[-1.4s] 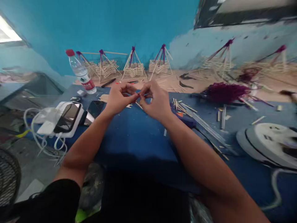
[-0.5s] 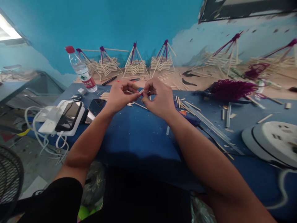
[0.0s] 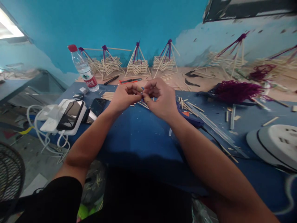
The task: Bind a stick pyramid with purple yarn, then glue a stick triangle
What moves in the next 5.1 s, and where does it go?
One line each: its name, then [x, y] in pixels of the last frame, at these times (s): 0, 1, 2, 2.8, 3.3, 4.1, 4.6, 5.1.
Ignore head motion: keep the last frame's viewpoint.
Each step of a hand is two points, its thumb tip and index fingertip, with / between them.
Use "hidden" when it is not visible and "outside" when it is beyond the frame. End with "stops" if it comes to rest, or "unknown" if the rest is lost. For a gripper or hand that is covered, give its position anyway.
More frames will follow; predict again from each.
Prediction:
wooden stick pyramid frame: [142, 98] [143, 98] [144, 96] [144, 96] [144, 94] [146, 89] [152, 73] [152, 74]
purple yarn strand: [142, 94] [143, 96] [143, 94] [142, 96] [141, 96] [140, 95] [142, 88] [144, 89]
left hand: [144, 98]/[141, 93] [142, 96]/[141, 90] [140, 94]/[141, 89] [139, 93]/[140, 88] [139, 93]/[140, 89] [135, 92]/[136, 89] [142, 87]/[137, 86] [142, 88]/[138, 88]
right hand: [143, 96]/[145, 89] [143, 96]/[142, 95] [142, 93]/[142, 93] [144, 94]/[143, 91] [141, 95]/[142, 98] [139, 105]/[143, 110] [143, 91]/[141, 90] [144, 92]/[145, 93]

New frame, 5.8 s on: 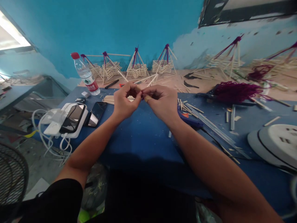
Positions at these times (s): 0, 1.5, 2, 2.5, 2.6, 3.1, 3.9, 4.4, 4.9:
wooden stick pyramid frame: [146, 85] [145, 91] [144, 94] [141, 95] [141, 95] [142, 94] [141, 91] [142, 93] [138, 107]
left hand: [143, 93]/[140, 94] [139, 96]/[141, 93] [141, 98]/[139, 96] [141, 100]/[138, 96] [139, 100]/[138, 94] [141, 99]/[141, 95] [138, 95]/[134, 92] [138, 92]/[132, 91] [138, 91]/[132, 89]
right hand: [144, 95]/[142, 94] [144, 94]/[143, 99] [144, 94]/[146, 100] [143, 96]/[143, 99] [143, 96]/[143, 100] [142, 94]/[142, 99] [145, 94]/[144, 98] [148, 94]/[149, 95] [146, 93]/[144, 97]

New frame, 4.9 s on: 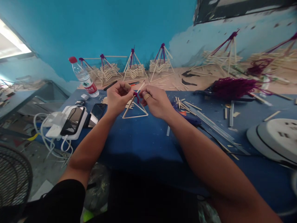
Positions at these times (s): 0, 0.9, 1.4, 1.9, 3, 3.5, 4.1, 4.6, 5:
wooden stick pyramid frame: [135, 107] [132, 109] [139, 112] [141, 113] [141, 105] [139, 109] stops
left hand: [135, 92]/[129, 90] [138, 89]/[122, 92] [137, 88]/[119, 93] [130, 85]/[114, 90] [139, 96]/[135, 86] [140, 99]/[138, 90] [141, 97]/[139, 91] [140, 97]/[138, 89] [141, 97]/[138, 88]
right hand: [143, 94]/[141, 98] [142, 98]/[141, 100] [139, 99]/[140, 100] [144, 100]/[144, 101] [142, 95]/[142, 96] [143, 98]/[141, 99] [141, 96]/[140, 97] [142, 94]/[143, 97] [141, 94]/[142, 96]

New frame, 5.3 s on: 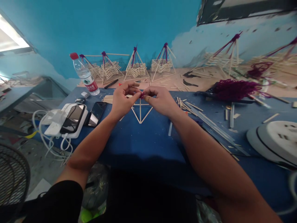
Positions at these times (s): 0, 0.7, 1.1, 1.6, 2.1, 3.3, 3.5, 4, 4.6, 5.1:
wooden stick pyramid frame: [141, 108] [141, 108] [138, 108] [138, 109] [136, 108] [136, 109] [135, 108] [136, 110] [142, 116] [142, 115]
left hand: [140, 94]/[139, 86] [142, 94]/[139, 85] [141, 93]/[139, 82] [145, 95]/[137, 83] [142, 95]/[138, 84] [141, 95]/[140, 80] [137, 95]/[137, 81] [145, 96]/[136, 80] [147, 100]/[140, 85] [146, 100]/[140, 85]
right hand: [143, 97]/[141, 97] [140, 95]/[142, 98] [142, 97]/[144, 98] [145, 95]/[147, 96] [142, 94]/[142, 95] [139, 90]/[143, 100] [146, 77]/[149, 94] [138, 93]/[135, 90] [139, 95]/[146, 96] [140, 91]/[145, 93]

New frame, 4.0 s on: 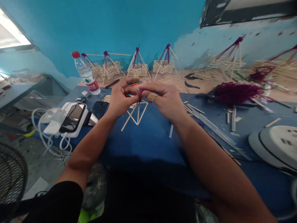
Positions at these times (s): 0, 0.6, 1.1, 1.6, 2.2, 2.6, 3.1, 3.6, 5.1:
wooden stick pyramid frame: [137, 110] [143, 116] [143, 116] [143, 115] [144, 114] [143, 112] [139, 113] stops
purple yarn strand: [141, 95] [145, 97] [145, 98] [146, 98] [144, 98] [144, 97] [143, 99] [145, 99] [145, 97]
left hand: [147, 96]/[138, 80] [148, 100]/[141, 85] [147, 101]/[141, 86] [146, 100]/[141, 85] [149, 99]/[140, 84] [149, 95]/[138, 81] [145, 96]/[138, 84] [146, 98]/[139, 84] [150, 98]/[137, 76]
right hand: [139, 93]/[137, 90] [140, 96]/[147, 96] [142, 92]/[146, 94] [154, 70]/[160, 88] [144, 98]/[145, 95] [144, 96]/[145, 93] [143, 97]/[139, 95] [144, 97]/[144, 97] [148, 97]/[144, 98]

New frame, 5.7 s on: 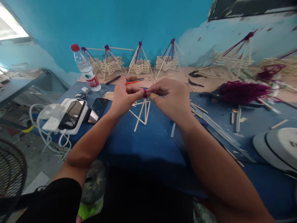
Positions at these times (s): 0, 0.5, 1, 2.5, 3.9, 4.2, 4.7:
left hand: [148, 92]/[136, 78] [148, 93]/[138, 79] [148, 96]/[139, 79] [148, 97]/[143, 83] [145, 95]/[139, 81] [147, 96]/[141, 80] [148, 96]/[142, 83]
right hand: [148, 94]/[145, 95] [147, 96]/[148, 97] [147, 95]/[148, 97] [146, 94]/[152, 90] [146, 92]/[152, 87] [148, 88]/[151, 85] [150, 97]/[148, 96]

